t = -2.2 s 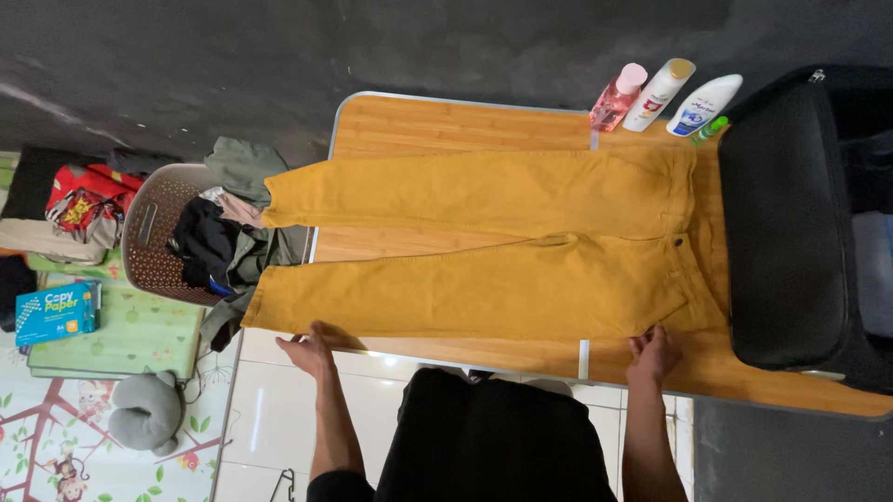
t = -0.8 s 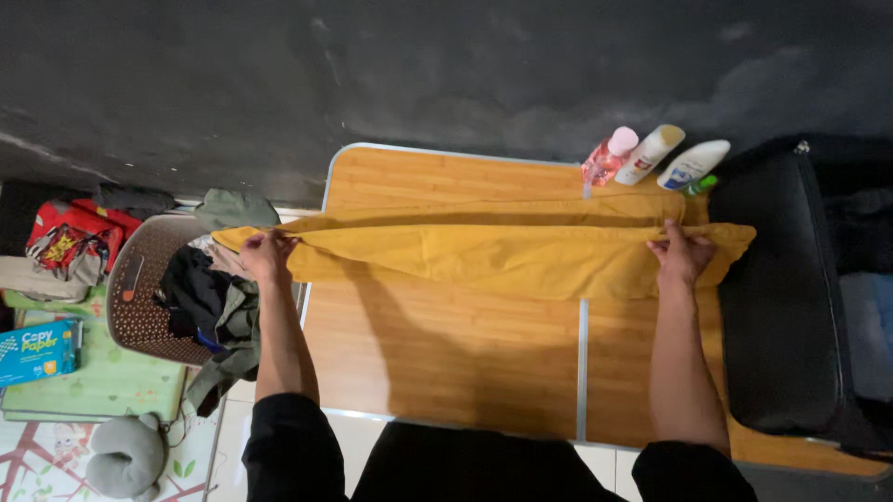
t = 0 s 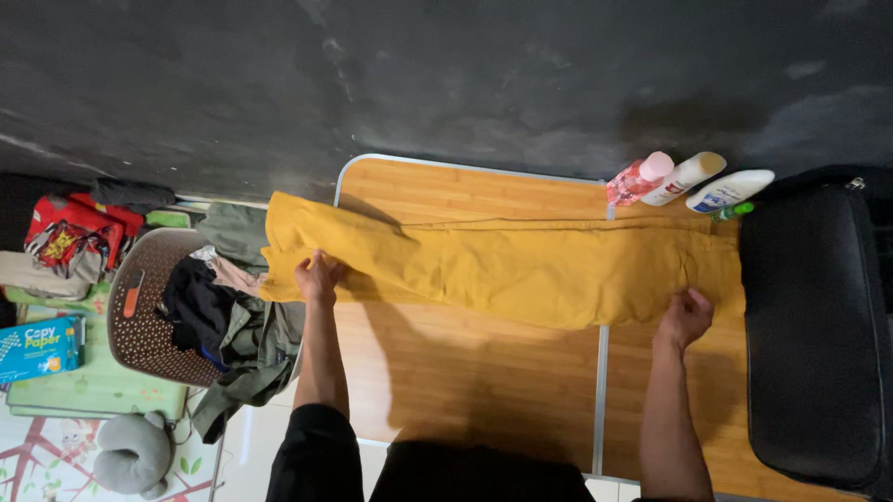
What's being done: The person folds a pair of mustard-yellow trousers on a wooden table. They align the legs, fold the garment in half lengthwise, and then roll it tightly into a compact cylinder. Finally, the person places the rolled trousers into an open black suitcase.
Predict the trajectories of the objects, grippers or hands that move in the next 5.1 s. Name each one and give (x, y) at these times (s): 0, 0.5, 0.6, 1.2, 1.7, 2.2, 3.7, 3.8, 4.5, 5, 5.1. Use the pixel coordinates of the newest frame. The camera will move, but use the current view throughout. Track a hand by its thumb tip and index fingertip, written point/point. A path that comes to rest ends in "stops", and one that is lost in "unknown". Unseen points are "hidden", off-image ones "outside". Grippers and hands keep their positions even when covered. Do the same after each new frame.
mustard-yellow trousers: (513, 271) (512, 273) (508, 272) (510, 272) (509, 270) (514, 270) (526, 312) (525, 311) (524, 302) stops
left hand: (319, 245)/(317, 248) (348, 237)/(348, 250) (336, 237)/(340, 248) (306, 268)/(310, 272) (305, 275)/(305, 273) (300, 274)/(298, 286) (368, 251)/(361, 253) (360, 249)/(353, 253) (361, 247)/(356, 251) (356, 256)/(359, 257) (352, 250)/(355, 255)
right hand: (680, 280)/(690, 281) (651, 286)/(682, 286) (648, 287)/(680, 286) (649, 288)/(680, 287) (659, 301)/(654, 312) (659, 298)/(658, 305) (641, 289)/(644, 280) (645, 289)/(646, 281) (665, 284)/(672, 260) (688, 263)/(695, 262) (681, 257)/(688, 256)

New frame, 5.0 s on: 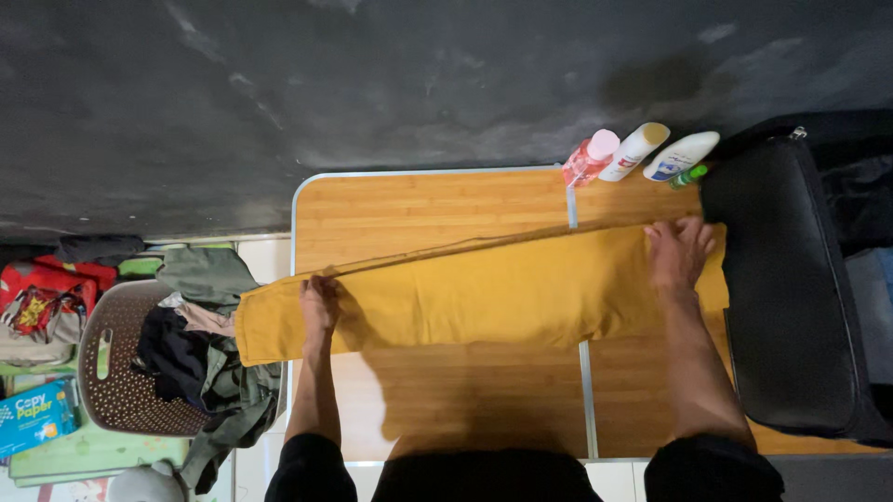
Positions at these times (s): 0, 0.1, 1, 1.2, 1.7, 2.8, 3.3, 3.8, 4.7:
mustard-yellow trousers: (495, 291) (492, 292) (492, 290) (493, 288) (494, 282) (473, 291) (474, 290) (471, 289) (466, 285)
left hand: (322, 280)/(324, 280) (316, 275)/(320, 279) (404, 311)/(380, 291) (409, 337)/(385, 317) (380, 340)/(364, 328) (275, 296)/(276, 280) (290, 287)/(292, 282) (285, 286)/(270, 278) (243, 321)/(244, 318)
right hand: (647, 233)/(654, 230) (640, 228)/(647, 225) (543, 289)/(555, 263) (538, 297)/(549, 269) (480, 337)/(488, 303) (484, 270)/(488, 245) (484, 252)/(492, 246) (485, 246)/(504, 232) (490, 301)/(503, 274)

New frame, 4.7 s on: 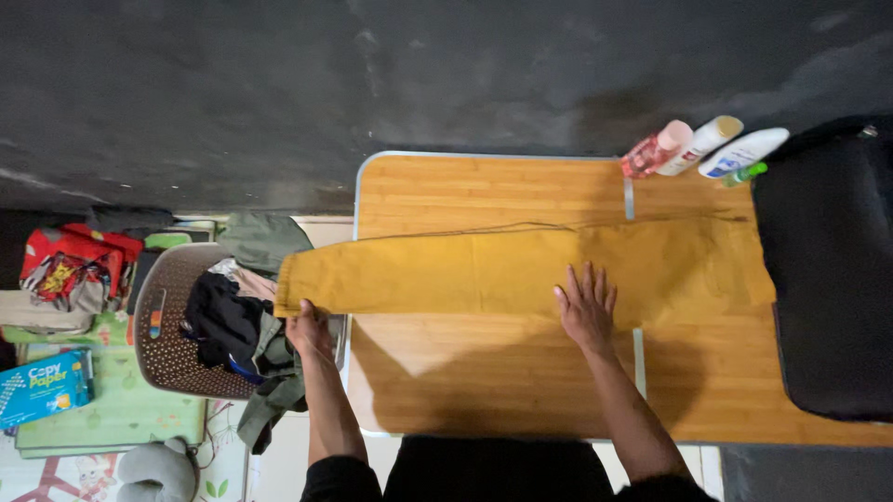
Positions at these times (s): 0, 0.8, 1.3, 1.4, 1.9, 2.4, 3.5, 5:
mustard-yellow trousers: (533, 273) (541, 275) (600, 272) (596, 270) (600, 275) (596, 276) (589, 277) (573, 288)
left hand: (303, 292)/(303, 289) (301, 293)/(301, 290) (445, 286)/(448, 269) (482, 296)/(491, 276) (459, 299)/(457, 278) (452, 282)/(437, 267) (454, 278)/(438, 251) (440, 252)/(430, 241)
right hand: (555, 291)/(569, 265) (580, 259)/(594, 235) (541, 265)/(543, 253) (531, 264)/(522, 261) (513, 268)/(514, 260) (502, 280)/(511, 257) (480, 288)/(489, 259) (486, 299)/(494, 284)

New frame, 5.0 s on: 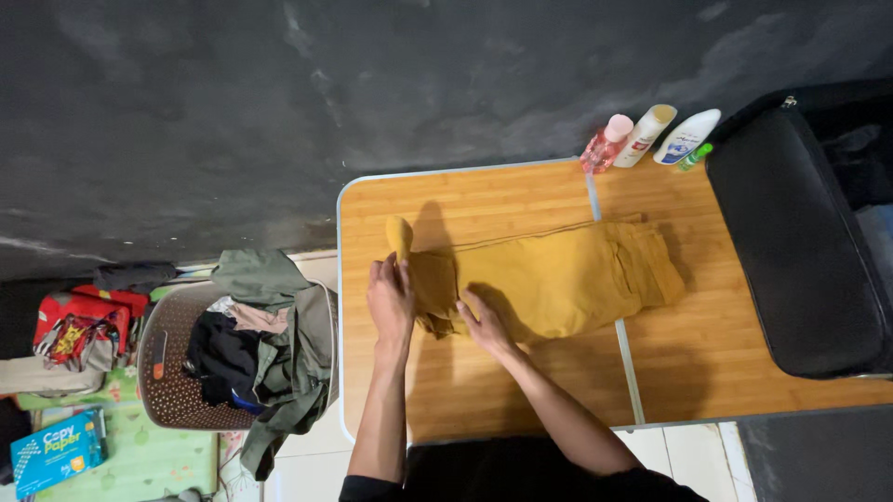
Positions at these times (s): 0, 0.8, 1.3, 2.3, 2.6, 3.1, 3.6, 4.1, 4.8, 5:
mustard-yellow trousers: (537, 283) (551, 276) (560, 280) (560, 282) (558, 286) (559, 290) (560, 284) (549, 283) stops
left hand: (400, 264)/(390, 255) (507, 286)/(495, 269) (477, 295)/(470, 276) (482, 292)/(468, 266) (469, 278)/(465, 253) (474, 266)/(466, 256) (481, 282)/(464, 259) (442, 292)/(416, 286) (441, 291)/(421, 290) (446, 296)/(426, 307)
right hand: (460, 306)/(468, 291) (524, 277)/(498, 273) (533, 297)/(537, 290) (500, 292)/(510, 265) (564, 255)/(568, 237) (572, 241)/(579, 238) (623, 255)/(633, 233) (640, 261)/(659, 255) (667, 262)/(675, 265) (658, 280)/(664, 274)

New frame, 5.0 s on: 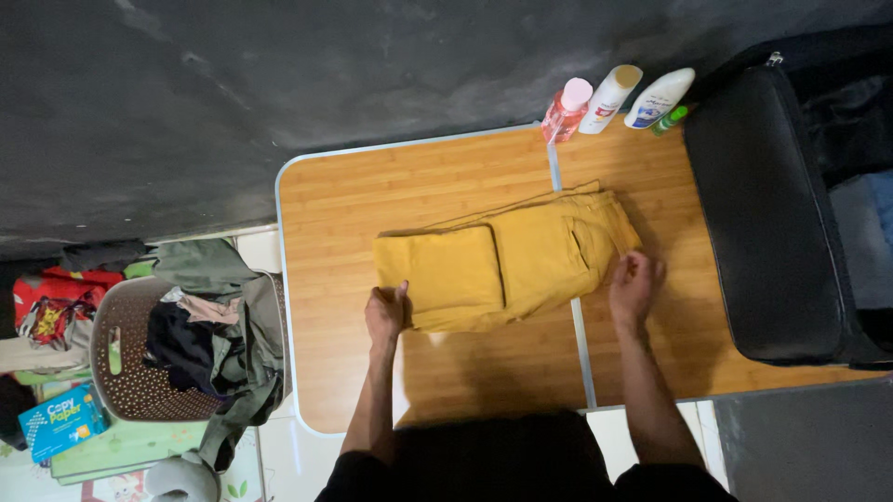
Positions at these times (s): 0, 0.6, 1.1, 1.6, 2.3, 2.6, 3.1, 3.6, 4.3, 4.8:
mustard-yellow trousers: (509, 264) (482, 271) (494, 264) (503, 268) (509, 267) (511, 266) (511, 267) (512, 261) (494, 269) (493, 272)
left hand: (404, 284)/(386, 295) (407, 268)/(389, 253) (541, 291)/(548, 275) (470, 299)/(440, 284) (494, 296)/(470, 268) (519, 257)/(509, 227) (519, 252)/(514, 221) (456, 265)/(461, 248) (437, 312)/(438, 306) (432, 342)/(437, 326)
right hand: (621, 260)/(628, 253) (528, 273)/(526, 268) (554, 256)/(561, 260) (565, 260)/(570, 265) (571, 262)/(581, 247) (540, 262)/(555, 239) (528, 270)/(559, 241) (527, 266)/(561, 244) (457, 211)/(460, 197) (457, 203)/(468, 200)

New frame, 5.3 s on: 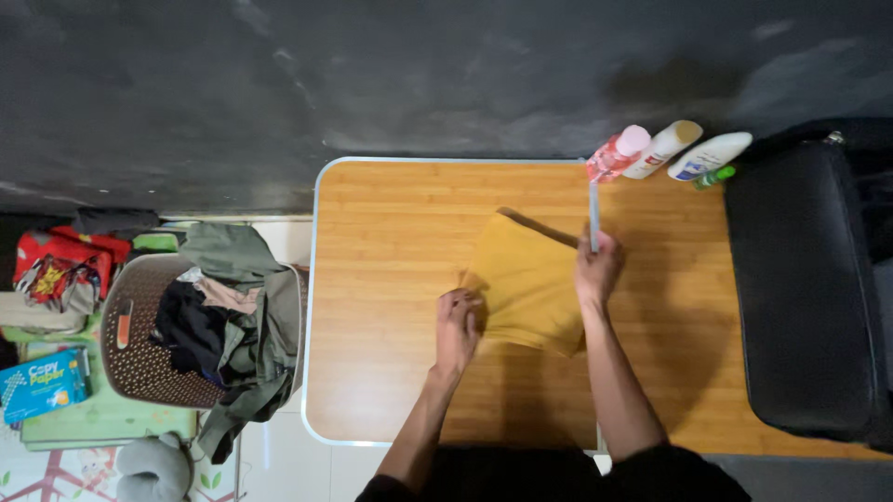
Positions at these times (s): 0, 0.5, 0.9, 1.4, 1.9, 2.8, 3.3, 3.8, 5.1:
mustard-yellow trousers: (527, 283) (530, 279) (533, 284) (540, 286) (532, 288) (531, 284) (522, 300) (515, 310) (510, 248)
left hand: (471, 315)/(478, 302) (535, 315)/(532, 282) (512, 291)/(513, 279) (525, 285)/(527, 264) (525, 289)/(520, 260) (539, 262)/(533, 224) (500, 276)/(472, 259) (498, 253)/(489, 250) (476, 305)/(461, 298)
right hand: (583, 242)/(593, 239) (562, 317)/(572, 325) (573, 319)/(578, 330) (549, 340)/(534, 349) (542, 331)/(534, 339) (573, 328)/(571, 336) (580, 266)/(591, 264) (559, 262)/(571, 260) (555, 284)/(565, 279)

